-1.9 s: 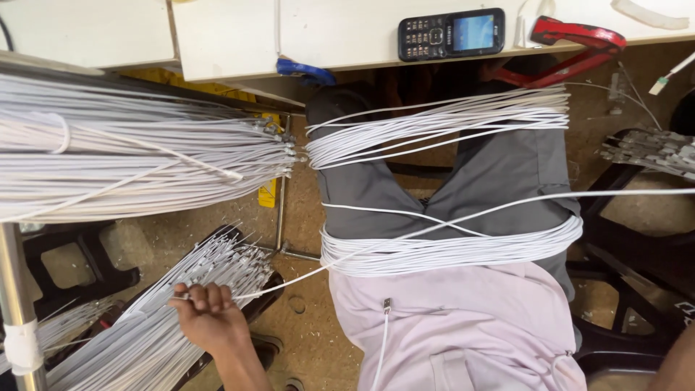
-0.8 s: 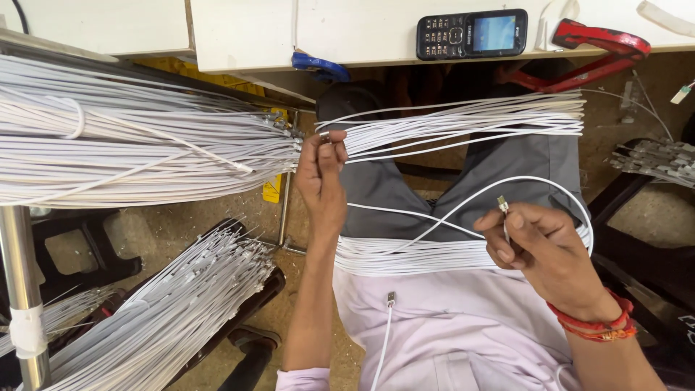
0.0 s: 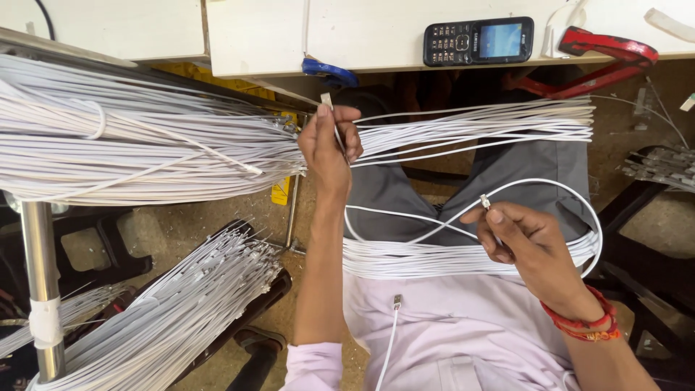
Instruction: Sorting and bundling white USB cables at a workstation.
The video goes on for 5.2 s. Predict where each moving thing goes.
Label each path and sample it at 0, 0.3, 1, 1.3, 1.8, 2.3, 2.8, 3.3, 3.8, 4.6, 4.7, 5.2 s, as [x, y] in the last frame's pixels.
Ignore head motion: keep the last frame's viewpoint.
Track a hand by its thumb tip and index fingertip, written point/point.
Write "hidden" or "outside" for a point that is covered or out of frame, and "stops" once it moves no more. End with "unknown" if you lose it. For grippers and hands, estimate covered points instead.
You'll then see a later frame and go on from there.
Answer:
white USB cable: [469, 207] [459, 203] [453, 200] [454, 199] [460, 181] [460, 179] [457, 180] [458, 182] [469, 178] stops
left hand: [321, 107]/[354, 116] [317, 85]/[347, 101] [308, 78]/[337, 96] [307, 72]/[334, 88] [303, 70]/[330, 90] [303, 71]/[331, 92] [302, 72]/[330, 92] [305, 72]/[334, 87] [409, 231]/[404, 215] [446, 273]/[444, 261] [441, 273]/[441, 262] [422, 271]/[415, 250]
right hand: [494, 214]/[468, 223] [494, 210]/[469, 219] [488, 203]/[465, 213] [496, 159]/[475, 174] [513, 77]/[489, 87] [510, 73]/[486, 83] [512, 65]/[487, 77] [525, 68]/[492, 82] [652, 199]/[638, 191] [603, 235]/[570, 232] [604, 235]/[569, 238] [590, 246]/[593, 246]

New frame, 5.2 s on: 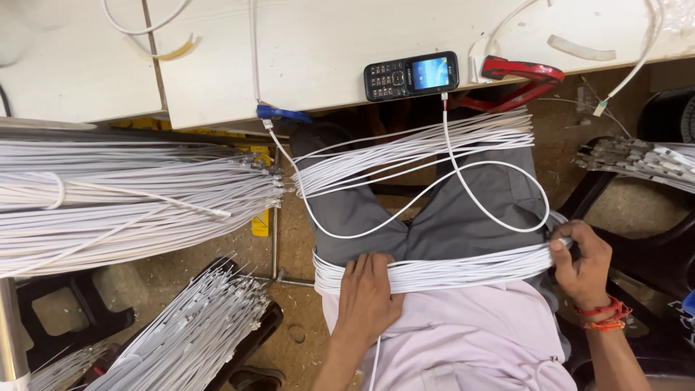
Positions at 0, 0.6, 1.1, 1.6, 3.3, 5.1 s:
white USB cable: [424, 192] [424, 192] [420, 186] [416, 190] [409, 165] [409, 165]
left hand: [398, 284]/[389, 265] [386, 256]/[374, 235] [264, 129]/[270, 123] [263, 113]/[283, 118] [226, 252]/[254, 239] [269, 299]/[273, 298]
right hand: [551, 239]/[555, 239] [524, 184]/[529, 180] [448, 86]/[430, 101] [471, 135]/[454, 145] unknown

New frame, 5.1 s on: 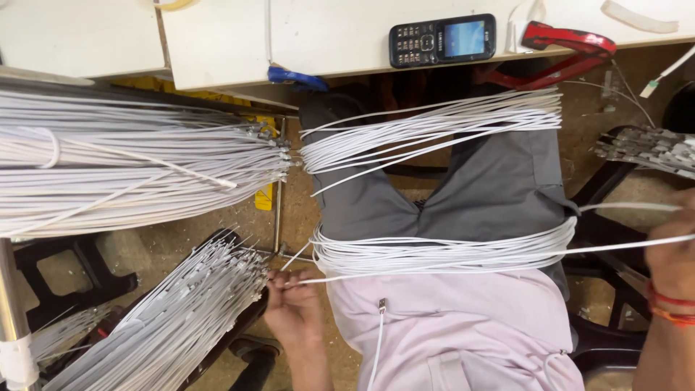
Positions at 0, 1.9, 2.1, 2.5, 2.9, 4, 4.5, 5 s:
white USB cable: [521, 256] [501, 259] [438, 269] [435, 263] [445, 258] [437, 256] stops
left hand: [271, 278]/[275, 277] [224, 232]/[248, 220] [270, 170]/[289, 156] [285, 114]/[308, 121] [282, 89]/[307, 92] [277, 78]/[303, 83] stops

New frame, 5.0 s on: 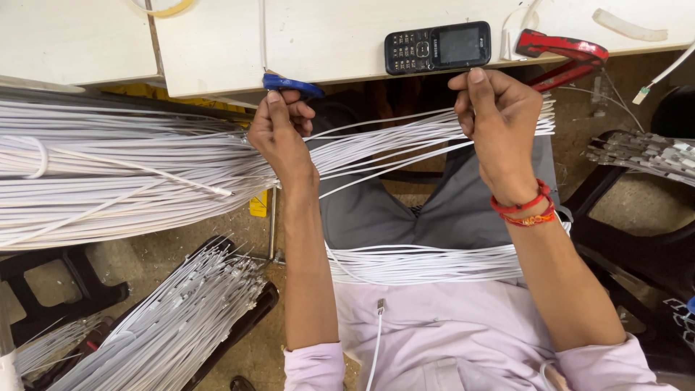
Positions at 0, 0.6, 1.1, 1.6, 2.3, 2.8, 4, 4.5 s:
white USB cable: [434, 268] [434, 270] [439, 274] [445, 275] [452, 292] [452, 292] [457, 273] [464, 268]
bundle of white cables: [427, 135] [427, 135] [427, 135] [427, 135] [442, 141] [432, 139] [455, 131] [455, 131]
left hand: [273, 92]/[299, 98] [271, 92]/[297, 98] [325, 201]/[282, 184] [322, 244]/[305, 224] [322, 173]/[296, 144] [302, 174]/[287, 150] [289, 96]/[308, 102] [293, 117]/[311, 128]
right hand: [474, 70]/[451, 87] [480, 75]/[453, 92] [516, 198]/[540, 173] [565, 225]/[560, 200] [524, 149]/[582, 83] [523, 158]/[563, 103] [510, 144]/[490, 151] [625, 165]/[595, 168]

